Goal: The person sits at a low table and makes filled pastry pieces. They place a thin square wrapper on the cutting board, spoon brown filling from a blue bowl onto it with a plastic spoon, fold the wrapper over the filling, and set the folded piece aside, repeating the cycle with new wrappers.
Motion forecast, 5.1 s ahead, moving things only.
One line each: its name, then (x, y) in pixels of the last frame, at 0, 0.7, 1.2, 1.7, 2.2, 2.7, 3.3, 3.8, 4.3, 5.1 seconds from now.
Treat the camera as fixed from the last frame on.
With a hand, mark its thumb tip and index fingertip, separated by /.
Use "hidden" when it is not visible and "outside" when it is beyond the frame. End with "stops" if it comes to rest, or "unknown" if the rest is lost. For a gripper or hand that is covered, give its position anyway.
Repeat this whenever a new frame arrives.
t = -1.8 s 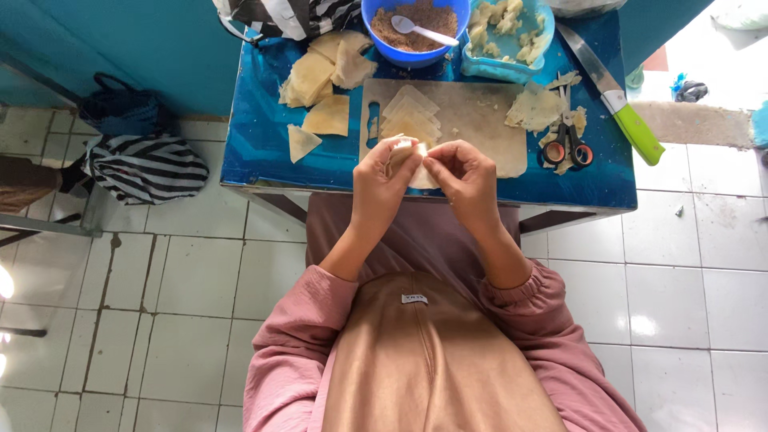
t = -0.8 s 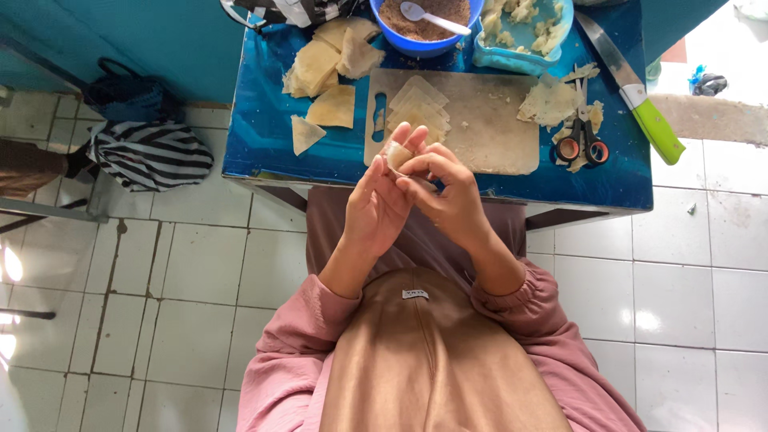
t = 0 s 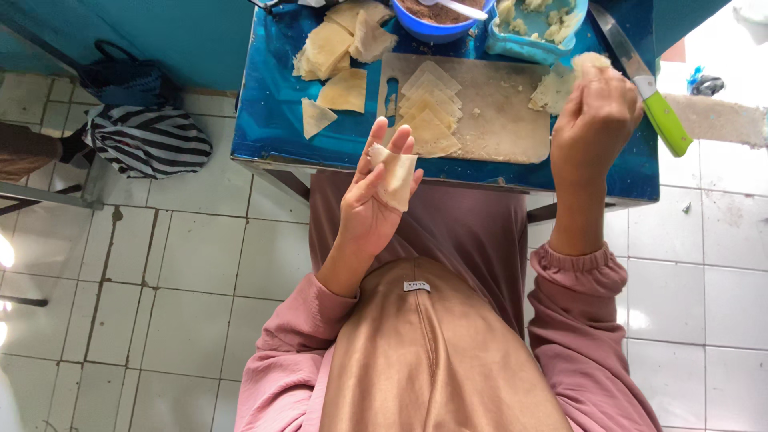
thin pastry wrapper: (394, 175) (430, 186) (422, 141) (433, 133) (433, 133) (433, 133) (433, 133) (433, 133) (433, 133) hidden
thin pastry wrapper: (344, 91) (344, 91) (344, 91) (348, 102) (366, 127) (406, 121) (400, 137) (403, 150) (471, 116) (422, 164)
torn wrapper scrap: (589, 66) (577, 78) hidden hidden hidden hidden hidden hidden hidden hidden
small triangular wrapper piece: (316, 118) (316, 118) (316, 118) (325, 124) (331, 106) (331, 106) (331, 106) (331, 106) hidden hidden
left hand: (381, 165)/(381, 121) (418, 196)/(412, 166) (409, 173)/(404, 158) (326, 150)/(327, 139) (344, 162)/(372, 145) (385, 176)/(394, 147) (389, 174)/(393, 148) (391, 180)/(396, 160) (360, 130)/(358, 113) (412, 182)/(404, 168)
right hand: (584, 87)/(590, 71) (448, 200)/(449, 191) (456, 169)/(458, 159) (356, 136)/(360, 132) (370, 172)/(370, 147) (404, 161)/(406, 153) (408, 172)/(404, 169) (411, 178)/(407, 175) (478, 151)/(477, 146) (437, 180)/(442, 175)

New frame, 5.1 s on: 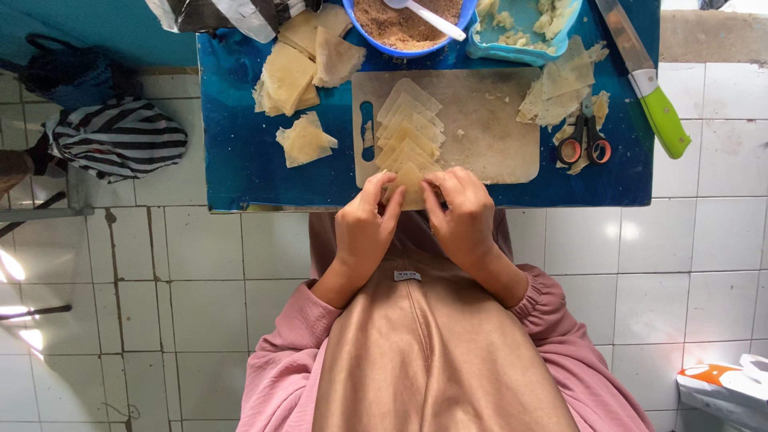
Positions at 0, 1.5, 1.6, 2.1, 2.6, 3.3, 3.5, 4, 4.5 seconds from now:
left hand: (401, 189)/(391, 176) (374, 161)/(369, 153) (380, 169)/(375, 162) (404, 188)/(407, 179) (406, 184)/(402, 177) (408, 163)/(405, 145) stops
right hand: (426, 186)/(431, 180) outside (529, 22)/(511, 29) (453, 175)/(423, 165) (453, 180)/(420, 168) (453, 155)/(420, 138) (462, 136)/(439, 118) (522, 16)/outside (505, 10)/outside

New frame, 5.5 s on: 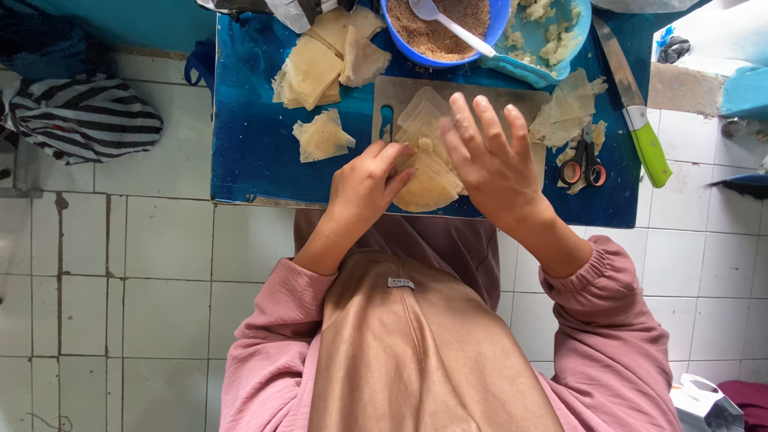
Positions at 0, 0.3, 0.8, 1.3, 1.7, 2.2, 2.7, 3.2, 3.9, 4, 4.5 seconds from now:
white plastic spoon: (451, 25) (451, 25) (451, 25) (451, 25) (451, 25) (451, 25) (451, 25) (451, 25) (443, 24) (440, 24) (438, 10)
thin pastry wrapper: (425, 192) (425, 192) (425, 192) (425, 192) (425, 192) (425, 192) (425, 192) (416, 191) (494, 157) (492, 156) (487, 160)
left hand: (415, 172)/(410, 153) (413, 173)/(406, 150) (412, 173)/(408, 127) (412, 172)/(408, 126) (414, 173)/(410, 126) (410, 172)/(407, 125) (409, 168)/(403, 124) (404, 161)/(388, 134) (459, 160)/(446, 152) (464, 158)/(450, 148) (461, 159)/(457, 154)
right hand: (463, 148)/(445, 123) (466, 151)/(416, 139) (470, 123)/(419, 99) (468, 114)/(432, 81) (477, 116)/(434, 79) (509, 84)/(538, 29) (494, 137)/(496, 121) (438, 182)/(437, 160) (476, 44)/(495, 30) (457, 34)/(475, 20) outside

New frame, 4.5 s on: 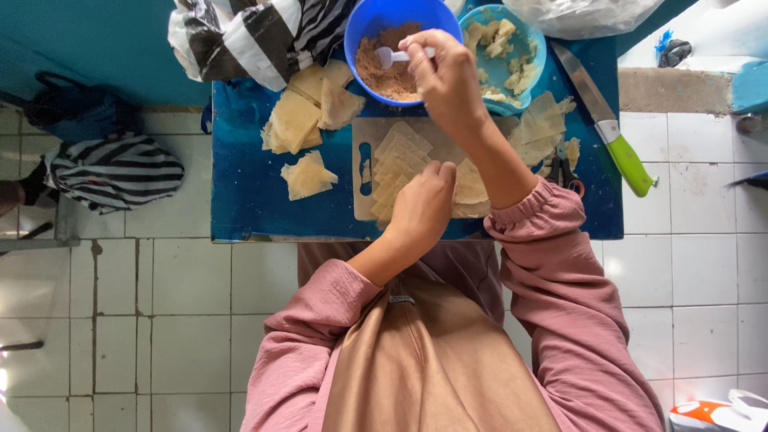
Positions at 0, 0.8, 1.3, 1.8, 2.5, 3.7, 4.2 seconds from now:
white plastic spoon: (404, 56) (505, 182) (480, 196) (402, 60) (416, 58) stops
thin pastry wrapper: (469, 184) (460, 182) (460, 179) (467, 180) (455, 179) (456, 172) (453, 172)
left hand: (452, 183)/(447, 178) (436, 181)/(435, 159) (439, 181)/(438, 161) (451, 184)/(450, 175) (447, 188)/(442, 182) (445, 181)/(438, 174) (431, 190)/(434, 181)
right hand: (404, 30)/(394, 31) (540, 184)/(525, 176) (498, 228)/(493, 216) (437, 46)/(439, 31) (475, 179)/(478, 173) (456, 187)/(463, 181) (454, 191)/(456, 182)

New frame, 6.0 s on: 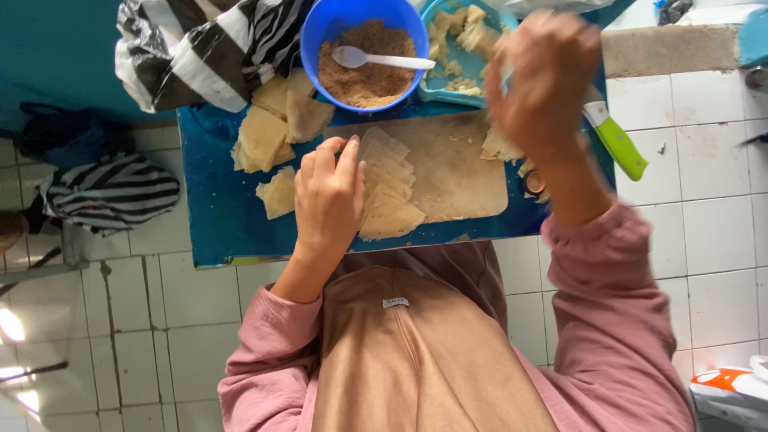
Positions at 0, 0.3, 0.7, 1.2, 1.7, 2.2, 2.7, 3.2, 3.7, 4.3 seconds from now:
white plastic spoon: (382, 59) (382, 59) (382, 59) (382, 59) (376, 51) (374, 52) (480, 124) (463, 198) (421, 74) (382, 61)
thin pastry wrapper: (390, 214) (390, 214) (390, 215) (453, 185) (468, 179) (464, 180) (451, 180) (445, 179) (455, 183) (450, 185)
left hand: (360, 164)/(353, 134) (361, 158)/(357, 150) (371, 201)/(362, 189) (373, 201)/(379, 185) (441, 181)/(441, 174) (441, 187)/(445, 172) (431, 185)/(430, 156) (426, 178)/(419, 147) (443, 182)/(445, 164) (444, 196)/(437, 190)
right hand: (513, 65)/(517, 51) (540, 10)/outside (423, 223)/(419, 214) (498, 172)/(482, 147) (403, 39)/(410, 30) (401, 11)/(388, 22) (544, 115)/(525, 117) (489, 230)/(480, 220) (463, 98)/(453, 87) (469, 188)/(478, 186)

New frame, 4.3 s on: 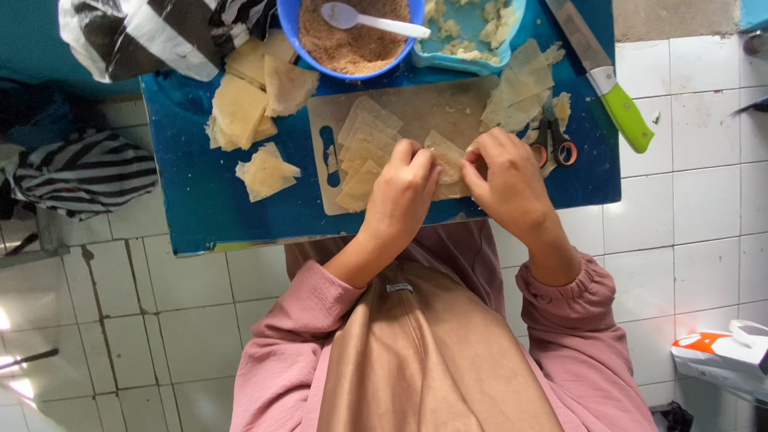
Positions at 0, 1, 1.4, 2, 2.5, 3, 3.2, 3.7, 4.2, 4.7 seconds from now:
thin pastry wrapper: (445, 160) (438, 159) (434, 156) (436, 146) (433, 145) (431, 141) (430, 142) (427, 135) (430, 132) (437, 85)
left hand: (439, 171)/(432, 165) (430, 173)/(428, 162) (422, 177)/(428, 160) (432, 156)/(425, 152) (428, 164)/(425, 158) (428, 161)/(425, 152) (426, 158)/(420, 151) (423, 143)/(415, 127) (412, 140)/(419, 125) (352, 153)/(345, 131)
right hand: (465, 162)/(474, 160) (452, 184)/(445, 163) (451, 187)/(437, 162) (445, 154)/(447, 149) (445, 160)/(443, 152) (442, 150)/(443, 145) (443, 156)/(446, 148) (435, 149)/(438, 136) (437, 139)/(436, 131) (457, 81)/(460, 69)

